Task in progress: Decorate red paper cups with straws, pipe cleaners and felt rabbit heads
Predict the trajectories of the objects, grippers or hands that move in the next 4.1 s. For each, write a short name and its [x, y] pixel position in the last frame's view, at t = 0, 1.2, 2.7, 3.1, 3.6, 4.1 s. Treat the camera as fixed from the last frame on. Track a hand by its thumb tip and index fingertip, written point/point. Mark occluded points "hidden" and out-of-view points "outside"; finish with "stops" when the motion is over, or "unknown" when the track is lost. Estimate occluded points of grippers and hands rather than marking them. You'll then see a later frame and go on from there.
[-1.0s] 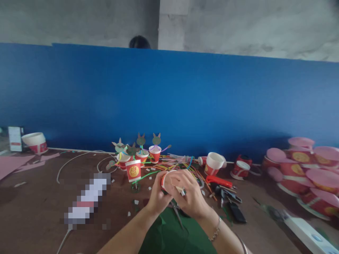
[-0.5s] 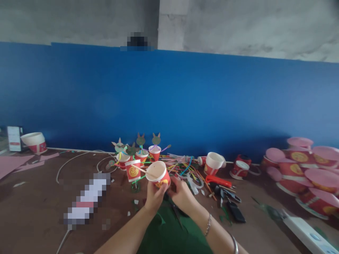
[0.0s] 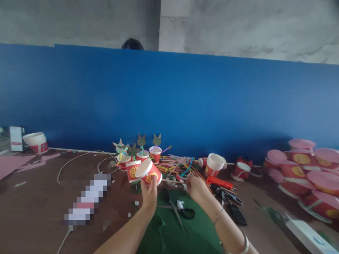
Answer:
red paper cup: [149, 172] [160, 174] [174, 177] stops
wooden stick: [177, 181] hidden [190, 172] stops
left hand: [153, 173]/[148, 168] [155, 169]/[165, 176] [169, 181]/[162, 170] [169, 181]/[163, 170] stops
right hand: [190, 185]/[187, 186] [168, 186]/[173, 167] [174, 184]/[176, 179] [174, 183]/[176, 176] [173, 184]/[174, 178] [171, 186]/[173, 178]

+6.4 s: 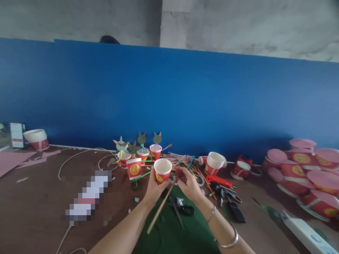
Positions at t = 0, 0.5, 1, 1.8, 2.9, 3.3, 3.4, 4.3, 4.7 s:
red paper cup: [163, 171] [165, 172] [170, 177] [170, 177] [168, 176] [168, 177] [168, 177] [171, 181] [172, 182]
wooden stick: [162, 206] [212, 171] [215, 192] [207, 191] [205, 193] [204, 195] [204, 196] [209, 199] [211, 201]
left hand: [171, 179]/[161, 165] [170, 180]/[160, 166] [177, 188]/[167, 169] [176, 186]/[167, 171] [176, 185]/[166, 171] [176, 184]/[167, 171] [176, 185]/[168, 172] [176, 186]/[171, 175] [176, 186]/[170, 176]
right hand: [178, 180]/[173, 170] [187, 170]/[184, 163] [182, 170]/[183, 173] [182, 174]/[182, 175] [182, 171]/[183, 181] [180, 173]/[181, 181] [180, 173]/[180, 181] [179, 179]/[180, 187] [190, 176]/[186, 188]

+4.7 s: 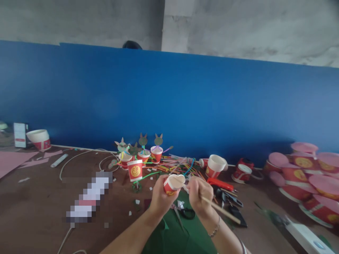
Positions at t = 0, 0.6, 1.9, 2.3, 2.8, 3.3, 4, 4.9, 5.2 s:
red paper cup: [173, 184] [160, 173] [165, 174] [154, 178] stops
wooden stick: [213, 205] [211, 184] [217, 192] stops
left hand: [177, 189]/[171, 179] [168, 177]/[159, 170] [161, 185]/[160, 173] [172, 204]/[179, 194] [176, 202]/[182, 202] [176, 199]/[181, 199] [178, 186]/[181, 184] [176, 183]/[177, 181] [176, 184]/[175, 178]
right hand: [191, 179]/[188, 191] [193, 173]/[190, 172] [171, 175]/[169, 178] [165, 183]/[160, 171] [177, 160]/[176, 162] [179, 161]/[177, 162] [180, 188]/[172, 187] [182, 160]/[181, 161] [183, 160]/[182, 160]

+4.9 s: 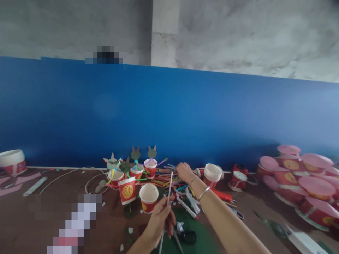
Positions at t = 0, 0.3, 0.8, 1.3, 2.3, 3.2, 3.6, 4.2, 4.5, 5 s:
pale pink straw: [166, 210] [167, 210] [159, 217] [180, 230] [168, 222] [164, 223] [164, 238] [166, 227] [165, 227] [167, 225]
orange straw: hidden hidden hidden [197, 198] [171, 210] [165, 204] [167, 204] [169, 212] [167, 213] [171, 211]
short yellow straw: hidden hidden hidden hidden hidden [178, 172] [167, 213] [174, 204] [183, 178] [182, 176]
left hand: [172, 202]/[174, 198] [173, 203]/[172, 194] [171, 209]/[179, 208] [170, 200]/[177, 215] [172, 202]/[173, 210] [170, 199]/[173, 205] [170, 199]/[176, 208] [174, 205]/[176, 212] [173, 204]/[177, 208] [176, 209]/[181, 215]
right hand: [178, 171]/[177, 173] [178, 172]/[178, 172] [178, 171]/[178, 171] [184, 192]/[180, 193] [183, 203]/[172, 185] [178, 173]/[176, 174] [172, 218]/[165, 217] [174, 197]/[175, 207] [184, 172]/[182, 178] [175, 176]/[172, 177]

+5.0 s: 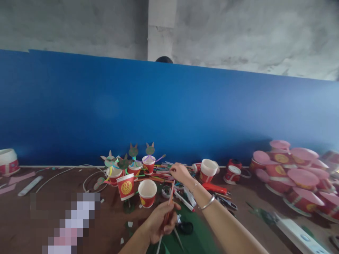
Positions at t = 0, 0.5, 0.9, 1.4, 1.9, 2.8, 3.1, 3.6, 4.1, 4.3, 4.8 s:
right hand: [173, 171]/[170, 172] [174, 184]/[171, 180] [175, 181]/[174, 181] [180, 179]/[179, 181] [176, 172]/[172, 173] [172, 174]/[171, 176] [168, 174]/[166, 175] unknown

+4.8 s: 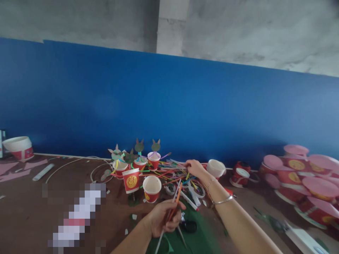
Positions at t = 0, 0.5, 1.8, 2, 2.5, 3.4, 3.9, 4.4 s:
pale pink straw: [168, 217] [168, 216] [167, 215] [167, 214] [166, 219] [169, 225] [171, 226] [166, 225]
orange straw: [175, 205] [175, 205] [174, 203] [173, 202] [172, 204] [173, 205] [175, 205] [168, 201]
yellow straw: hidden hidden [180, 165] [182, 155] [169, 203] [172, 207] [173, 210] [167, 204]
left hand: [178, 203]/[184, 208] [179, 203]/[184, 209] [177, 202]/[183, 206] [177, 202]/[182, 204] [174, 192]/[180, 201] [179, 197]/[181, 206] [179, 194]/[179, 200] [174, 190]/[175, 191]
right hand: [189, 170]/[183, 169] [190, 173]/[183, 172] [177, 153]/[180, 158] [186, 144]/[187, 149] [173, 181]/[175, 183] [175, 186]/[172, 179] [177, 185]/[172, 182] [187, 204]/[180, 204]

